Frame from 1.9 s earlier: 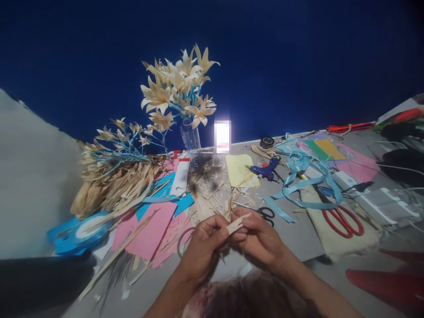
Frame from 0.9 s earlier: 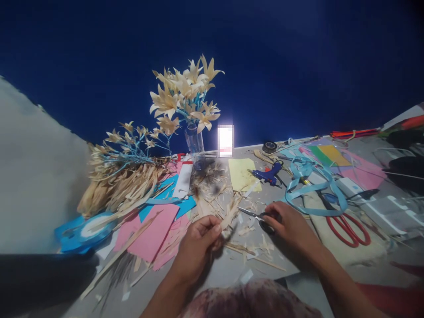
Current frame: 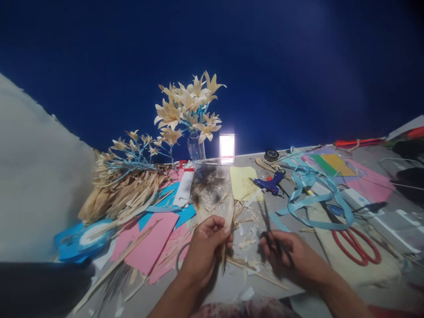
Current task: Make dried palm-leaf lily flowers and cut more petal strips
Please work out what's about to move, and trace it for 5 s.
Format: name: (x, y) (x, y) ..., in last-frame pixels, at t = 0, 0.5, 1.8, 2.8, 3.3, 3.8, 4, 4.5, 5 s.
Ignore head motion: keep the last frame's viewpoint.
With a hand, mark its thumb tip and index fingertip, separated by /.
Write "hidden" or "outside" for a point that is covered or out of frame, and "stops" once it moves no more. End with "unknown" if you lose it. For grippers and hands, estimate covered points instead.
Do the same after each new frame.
black-handled scissors: (270, 235) (242, 243) (257, 251) (268, 262) (260, 220) (263, 220) (258, 229) stops
pale dried palm-leaf strip: (229, 222) (232, 227) (242, 234) (238, 251) (241, 232) (242, 243) stops
left hand: (233, 228)/(225, 228) (238, 224)/(230, 227) (245, 232)/(237, 238) (234, 247)/(226, 251) (243, 235)/(235, 238) (243, 248)/(235, 252) (244, 246)/(234, 250) (246, 252)/(239, 254) (241, 251)/(232, 253)
right hand: (269, 253)/(263, 248) (237, 260)/(245, 264) (258, 273)/(261, 276) (269, 283)/(277, 284) (241, 234)/(244, 227) (252, 239)/(248, 233) (243, 248)/(245, 233) (247, 253)/(245, 236) (248, 253)/(246, 236)

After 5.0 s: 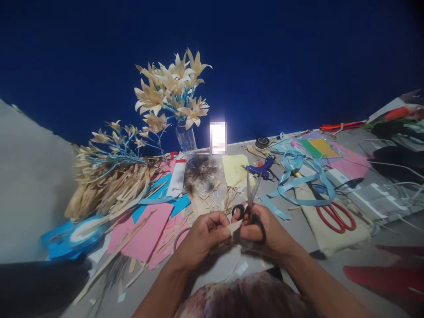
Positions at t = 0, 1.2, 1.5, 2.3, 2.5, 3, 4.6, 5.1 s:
black-handled scissors: (249, 209) (253, 189) (224, 214) (224, 221) (224, 221) (225, 221) (243, 228) (240, 216)
pale dried palm-leaf strip: (235, 226) (225, 223) (211, 203) (213, 204) (213, 204) (214, 206) (223, 211) (215, 194)
left hand: (233, 231)/(225, 234) (224, 225)/(219, 229) (214, 204)/(210, 208) (217, 206)/(212, 207) (217, 206)/(212, 207) (217, 208)/(212, 211) (230, 208)/(223, 212) (219, 193)/(213, 196)
right hand: (239, 231)/(237, 218) (237, 206)/(239, 204) (222, 231)/(221, 231) (214, 235)/(226, 244) (216, 236)/(226, 246) (227, 232)/(227, 248) (244, 240)/(257, 241) (239, 233)/(241, 233)

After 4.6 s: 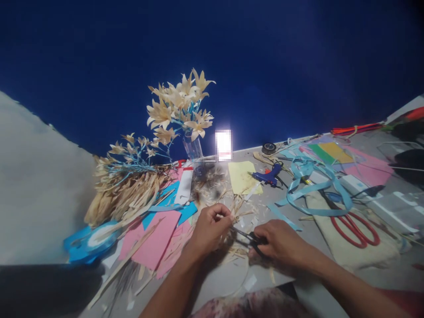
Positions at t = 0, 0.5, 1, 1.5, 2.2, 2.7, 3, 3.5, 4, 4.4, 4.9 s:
black-handled scissors: (250, 238) (246, 225) (237, 231) (259, 209) (237, 225) (235, 226) (237, 226) (255, 207) (248, 202) (247, 201) (245, 199)
pale dried palm-leaf strip: (229, 220) (220, 202) (217, 202) (233, 213) (227, 210) (226, 209) (228, 210) (239, 219) (234, 221) (231, 213) (231, 212)
left hand: (235, 217)/(229, 220) (224, 201)/(219, 204) (221, 201)/(216, 205) (239, 215)/(232, 213) (230, 210)/(228, 217) (229, 209)/(226, 214) (230, 209)/(227, 215) (240, 221)/(237, 227) (233, 213)/(233, 227) (235, 212)/(231, 219) (231, 210)/(229, 217)
right hand: (252, 250)/(266, 252) (246, 244)/(248, 243) (234, 249)/(240, 251) (241, 217)/(244, 214) (235, 232)/(237, 244) (226, 238)/(238, 247) (229, 235)/(239, 247) (237, 221)/(241, 215) (235, 216)/(237, 212) (230, 215)/(234, 211) (231, 211)/(234, 209)

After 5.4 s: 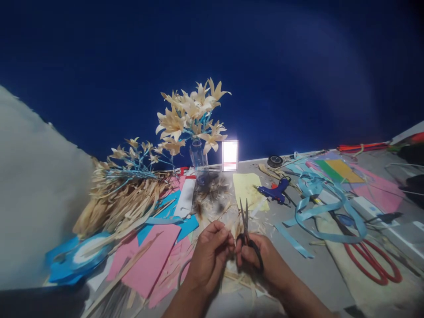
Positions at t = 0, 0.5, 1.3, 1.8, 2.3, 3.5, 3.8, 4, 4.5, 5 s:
black-handled scissors: (246, 236) (266, 196) (264, 200) (253, 204) (254, 208) (257, 213) (255, 224) stops
pale dried palm-leaf strip: (230, 229) (219, 189) hidden hidden hidden hidden hidden hidden hidden hidden
short tan palm-leaf strip: hidden hidden hidden hidden hidden (243, 234) (241, 238) (243, 237) (242, 245) (243, 247)
left hand: (230, 229)/(226, 234) (221, 191)/(219, 191) (213, 238)/(214, 242) (229, 272)/(222, 275) (220, 254)/(220, 263) (242, 241)/(232, 247) (242, 239)/(233, 249) (244, 245)/(235, 248) (246, 248)/(233, 251) (247, 255)/(237, 253)
right hand: (241, 249)/(240, 260) (256, 199)/(258, 205) (255, 203)/(259, 206) (249, 211)/(255, 212) (247, 218)/(247, 214) (247, 226)/(244, 221) (245, 243)/(241, 227) (245, 240)/(244, 230) stops

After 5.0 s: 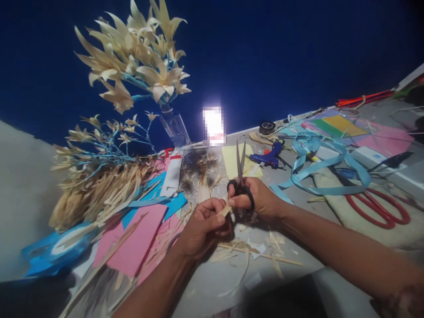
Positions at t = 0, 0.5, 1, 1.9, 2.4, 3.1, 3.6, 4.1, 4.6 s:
black-handled scissors: (240, 185) (237, 185) (243, 177) (239, 184) (241, 181) (238, 181) (241, 177) (237, 183) (239, 181)
short tan palm-leaf strip: (226, 210) (226, 207) (228, 206) (228, 210) (228, 211) (228, 207) (223, 199) (227, 205) (229, 208)
left hand: (228, 217)/(221, 219) (228, 208)/(222, 213) (223, 213)/(217, 218) (224, 215)/(218, 220) (224, 216)/(219, 220) (225, 214)/(220, 219) (221, 205)/(217, 212) (224, 210)/(221, 218) (226, 213)/(221, 220)
right hand: (227, 205)/(231, 196) (226, 209)/(227, 198) (245, 198)/(231, 195) (234, 209)/(233, 205) (238, 205)/(233, 204) (234, 204)/(229, 200) (233, 200)/(229, 194) (233, 208)/(229, 202) (234, 203)/(230, 202)

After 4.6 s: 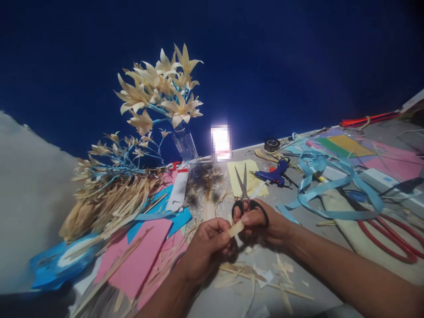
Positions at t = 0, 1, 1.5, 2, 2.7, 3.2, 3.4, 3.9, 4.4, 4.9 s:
black-handled scissors: (245, 201) (231, 222) (232, 224) (231, 229) (228, 232) (229, 231) (229, 232) (235, 226) (237, 235) (237, 236)
short tan palm-leaf strip: (235, 229) (211, 210) (205, 214) (207, 216) (209, 211) (209, 211) (210, 211) (208, 215) (208, 220) (207, 220)
left hand: (233, 235)/(227, 241) (213, 214)/(208, 217) (200, 205)/(205, 211) (208, 210)/(205, 216) (210, 213)/(207, 215) (212, 213)/(207, 218) (211, 212)/(207, 217) (208, 215)/(205, 210) (209, 219)/(201, 213) (209, 221)/(202, 213)
right hand: (241, 224)/(236, 222) (231, 248)/(240, 238) (229, 244)/(243, 239) (242, 236)/(247, 236) (223, 259)/(241, 252) (224, 252)/(241, 256) (225, 255)/(243, 257) (233, 245)/(245, 253) (240, 254)/(256, 260) (239, 256)/(257, 261)

